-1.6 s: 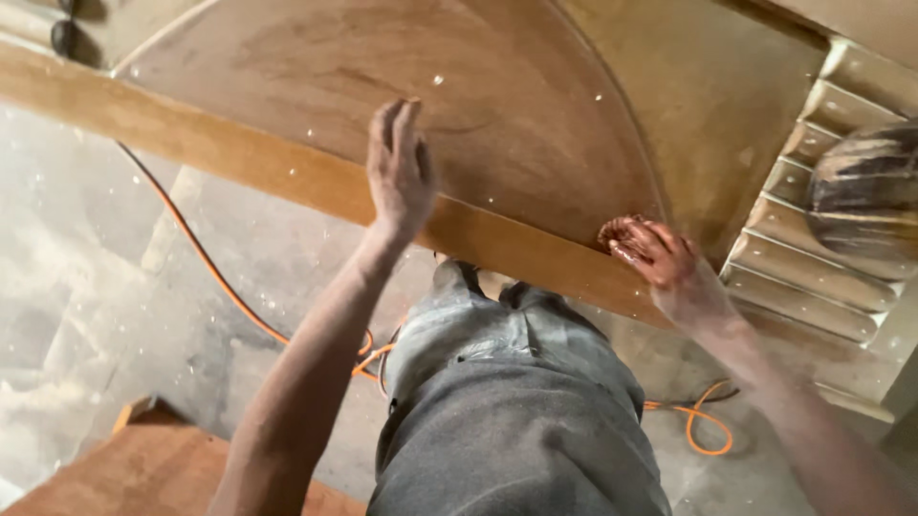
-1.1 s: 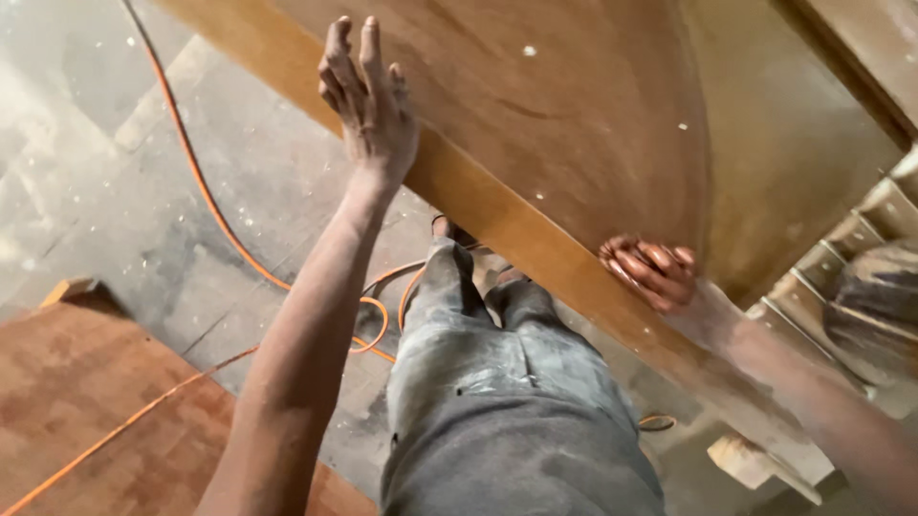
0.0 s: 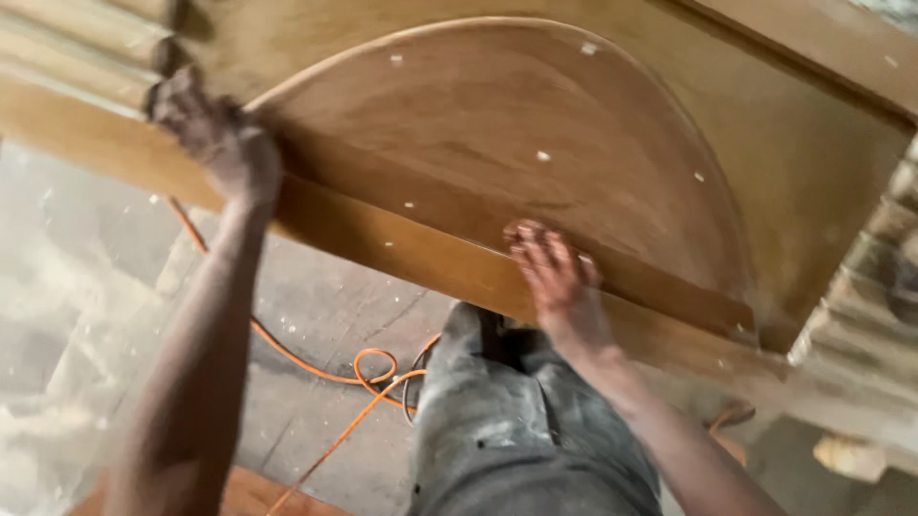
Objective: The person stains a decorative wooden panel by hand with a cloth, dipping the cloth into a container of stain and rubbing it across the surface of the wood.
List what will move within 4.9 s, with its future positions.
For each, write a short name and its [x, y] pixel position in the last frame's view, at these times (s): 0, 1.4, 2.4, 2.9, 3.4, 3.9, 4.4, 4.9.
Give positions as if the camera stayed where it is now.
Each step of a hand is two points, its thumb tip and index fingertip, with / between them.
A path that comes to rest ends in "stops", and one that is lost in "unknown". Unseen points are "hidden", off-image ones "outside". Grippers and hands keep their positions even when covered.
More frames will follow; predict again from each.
reddish-brown ribbed staining cloth: [542, 247] [438, 155] [365, 82] [640, 157] [571, 105] [437, 45] [671, 143] [745, 307]
left hand: [234, 107]/[193, 61] [235, 14]/outside [260, 14]/outside outside outside outside outside outside
right hand: [550, 281]/[520, 243] [426, 182]/[421, 135] [355, 130]/[343, 62] [606, 196]/[628, 133] [530, 138]/[570, 84] [420, 91]/[400, 24] [627, 173]/[677, 113] [706, 288]/[769, 271]

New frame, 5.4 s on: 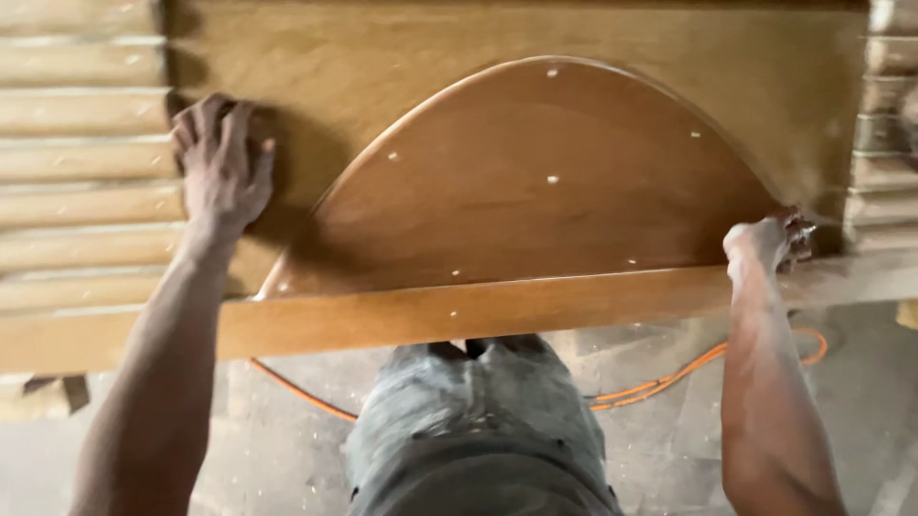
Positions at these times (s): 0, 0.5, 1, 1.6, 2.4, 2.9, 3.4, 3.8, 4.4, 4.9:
reddish-brown ribbed staining cloth: [790, 236] [544, 241] [288, 262] [530, 85] [782, 224] [662, 231] [337, 251] [535, 195] [480, 153] [463, 111]
left hand: [267, 142]/[246, 109] [232, 145]/[201, 103] [145, 159]/[99, 127] [168, 173]/[113, 126] [158, 175]/[116, 135] [171, 177]/[125, 131] [183, 166]/[130, 128] [201, 179]/[171, 139] [191, 169]/[148, 123] [179, 169]/[140, 122]
right hand: [745, 242]/[803, 205] [526, 282]/[525, 220] [307, 306]/[258, 282] [525, 142]/[501, 73] [738, 248]/[800, 197] [617, 256]/[665, 206] [365, 286]/[313, 243] [528, 226]/[510, 179] [459, 195]/[459, 137] [479, 152]/[429, 113]

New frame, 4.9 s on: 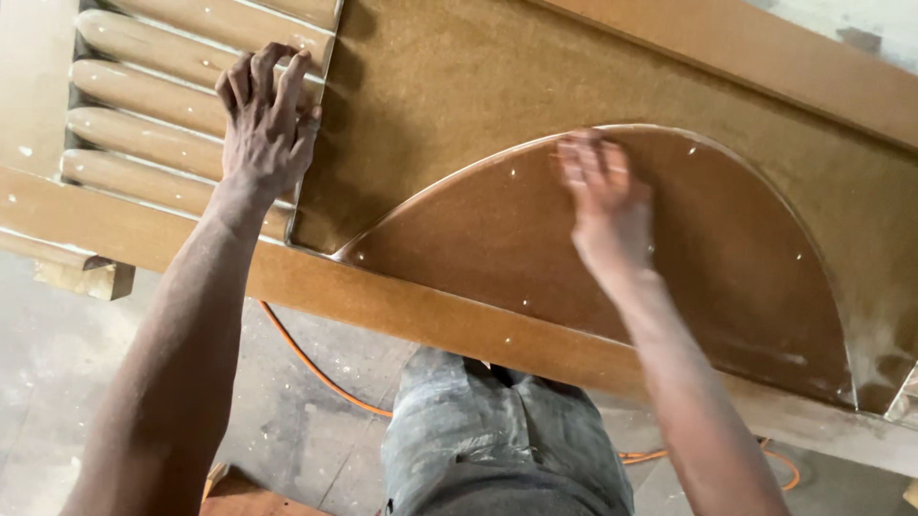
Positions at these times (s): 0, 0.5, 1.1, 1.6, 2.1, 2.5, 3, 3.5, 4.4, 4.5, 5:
reddish-brown ribbed staining cloth: [600, 159] [789, 220] [448, 212] [575, 275] [746, 344] [681, 338] [652, 311] [574, 251] [579, 251] [573, 248] [586, 252]
left hand: [317, 114]/[306, 60] [315, 107]/[306, 48] [313, 107]/[307, 49] [311, 110]/[303, 59] [436, 282]/[446, 240] [354, 334]/[362, 289] [167, 242]/[114, 210] [409, 311]/[388, 254] [201, 240]/[145, 191] [176, 214]/[127, 171] [53, 186]/[79, 136]
right hand: [596, 202]/[567, 149] [741, 242]/[787, 186] [451, 256]/[427, 201] [587, 310]/[552, 266] [754, 354]/[795, 336] [737, 373]/[713, 333] [696, 336]/[682, 304] [616, 268]/[605, 244] [618, 263]/[601, 236] [614, 261]/[597, 232] [626, 267]/[606, 235]

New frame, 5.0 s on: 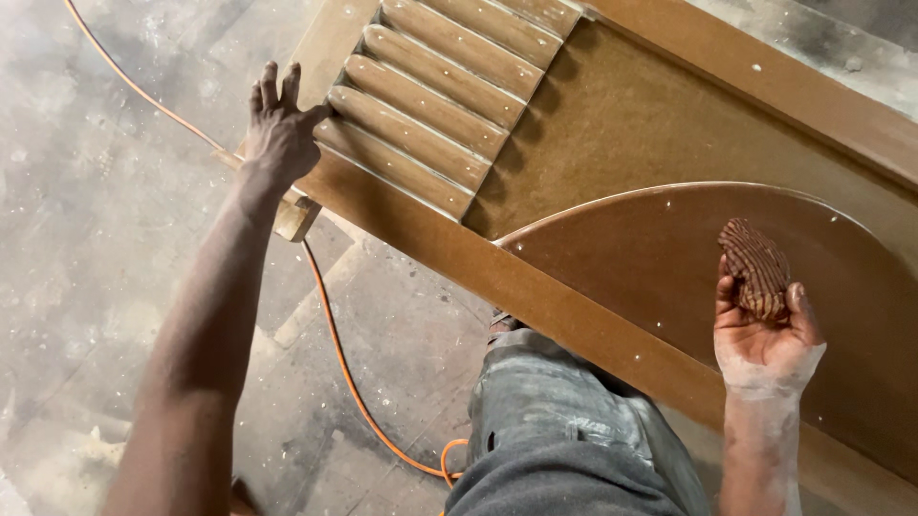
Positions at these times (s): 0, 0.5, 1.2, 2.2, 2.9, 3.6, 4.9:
reddish-brown ribbed staining cloth: [755, 269] [722, 285] [694, 279] [687, 280] [822, 416] outside outside
left hand: [298, 136]/[330, 105] [341, 145]/[366, 119] [423, 248]/[421, 205] [588, 394]/[618, 343] [668, 436]/[722, 403] [808, 495]/[868, 484] outside
right hand: [803, 283]/[776, 258] [763, 299]/[741, 275] [730, 290]/[714, 268] [726, 293]/[712, 266] [846, 440]/[848, 412] outside outside

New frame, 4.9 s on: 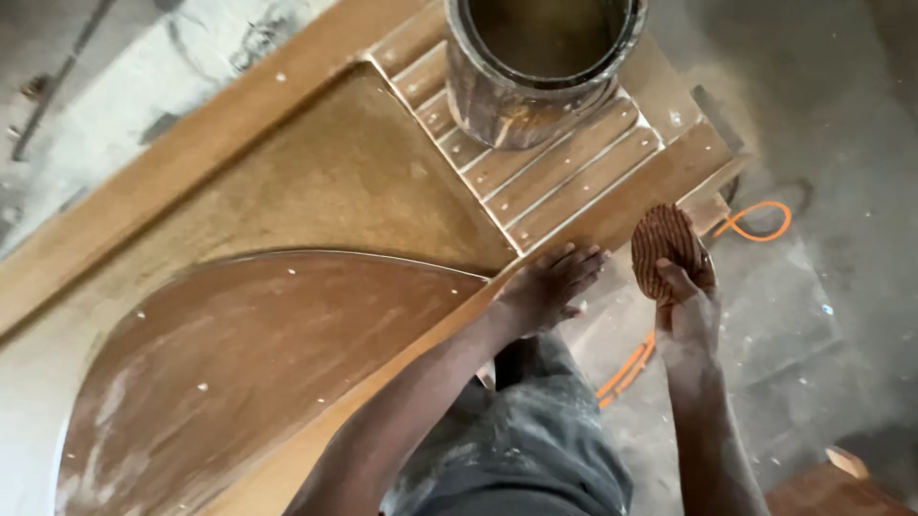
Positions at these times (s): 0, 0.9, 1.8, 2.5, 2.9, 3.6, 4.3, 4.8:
reddish-brown ribbed staining cloth: [668, 252] [734, 101] [707, 110] [698, 103] [684, 109] [706, 107] [681, 118] [677, 126]
left hand: [577, 316]/[596, 268] [677, 184]/[661, 144] [618, 235]/[627, 187] [603, 214]/[620, 176] [554, 256]/[559, 224] [601, 216]/[610, 178] [610, 235]/[609, 183] [532, 275]/[532, 247]
right hand: [661, 268]/[680, 235] [734, 117]/[748, 85] [707, 127]/[712, 88] [702, 120]/[705, 83] [688, 127]/[688, 88] [715, 121]/[719, 82] [691, 135]/[688, 98] [686, 140]/[690, 104]

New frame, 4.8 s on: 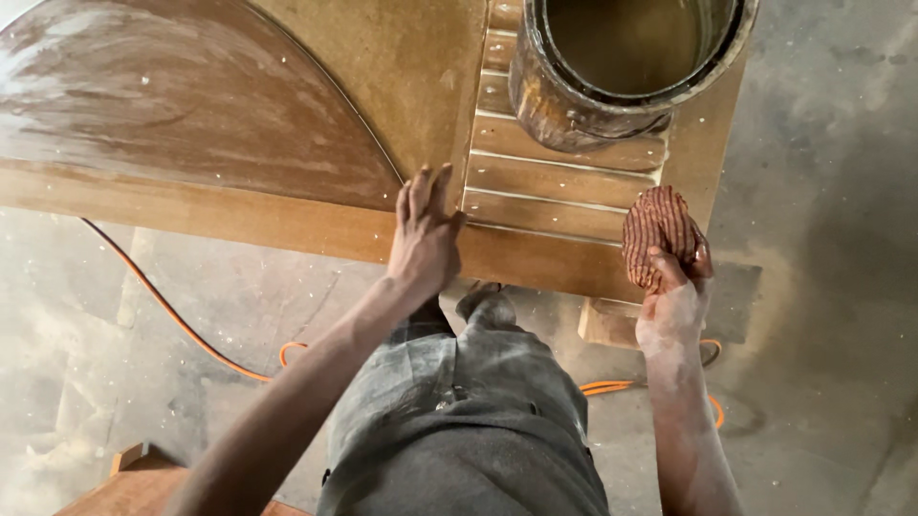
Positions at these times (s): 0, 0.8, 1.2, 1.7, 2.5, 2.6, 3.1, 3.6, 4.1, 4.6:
reddish-brown ribbed staining cloth: [661, 238] [660, 243] [646, 238] [634, 241] [604, 266] [591, 260] [514, 218] [560, 235] [730, 157] [764, 91]
open metal can of wood stain: [628, 49] [628, 49] [628, 49] [628, 49] [628, 49] [628, 49] [628, 49] [628, 49] [631, 15] [619, 42]
left hand: [446, 237]/[469, 218] [435, 242]/[471, 215] [440, 247]/[469, 216] [413, 227]/[434, 202] [318, 212]/[300, 161] [296, 195]/[264, 150] [416, 257]/[420, 206] [409, 282]/[428, 270] [508, 45]/[518, 31] outside
right hand: [655, 254]/[689, 233] [653, 261]/[685, 238] [639, 255]/[666, 228] [626, 258]/[659, 236] [591, 279]/[627, 247] [578, 277]/[612, 243] [508, 236]/[541, 194] [575, 245]/[587, 233] [759, 165]/[753, 138] [804, 93]/[787, 74]

